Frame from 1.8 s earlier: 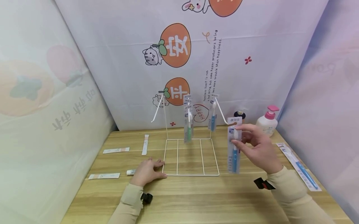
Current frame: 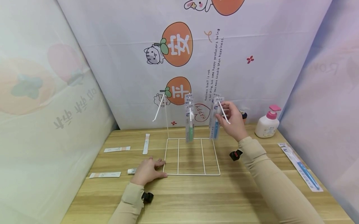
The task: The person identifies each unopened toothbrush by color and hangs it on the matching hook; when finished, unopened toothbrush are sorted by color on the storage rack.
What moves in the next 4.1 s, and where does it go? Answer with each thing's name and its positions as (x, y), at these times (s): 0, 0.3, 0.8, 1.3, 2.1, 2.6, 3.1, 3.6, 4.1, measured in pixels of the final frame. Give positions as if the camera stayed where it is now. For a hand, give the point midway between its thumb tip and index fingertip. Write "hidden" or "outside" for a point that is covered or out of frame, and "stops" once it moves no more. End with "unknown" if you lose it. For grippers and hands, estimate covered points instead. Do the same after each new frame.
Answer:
packaged blue toothbrush: (300, 167) (300, 167) (300, 167) (300, 167) (300, 167) (298, 166) (297, 164) (297, 164) (293, 161)
right hand: (222, 110) (221, 110) (225, 113) (249, 123) (294, 148) (294, 155) (291, 152) (292, 150) (287, 144)

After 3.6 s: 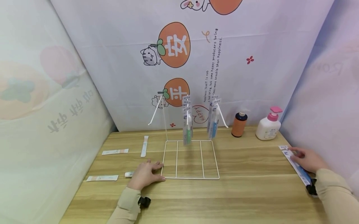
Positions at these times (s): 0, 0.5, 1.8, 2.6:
packaged blue toothbrush: (299, 169) (295, 166) (231, 152) (219, 132)
right hand: (294, 153) (289, 147) (237, 142) (225, 124)

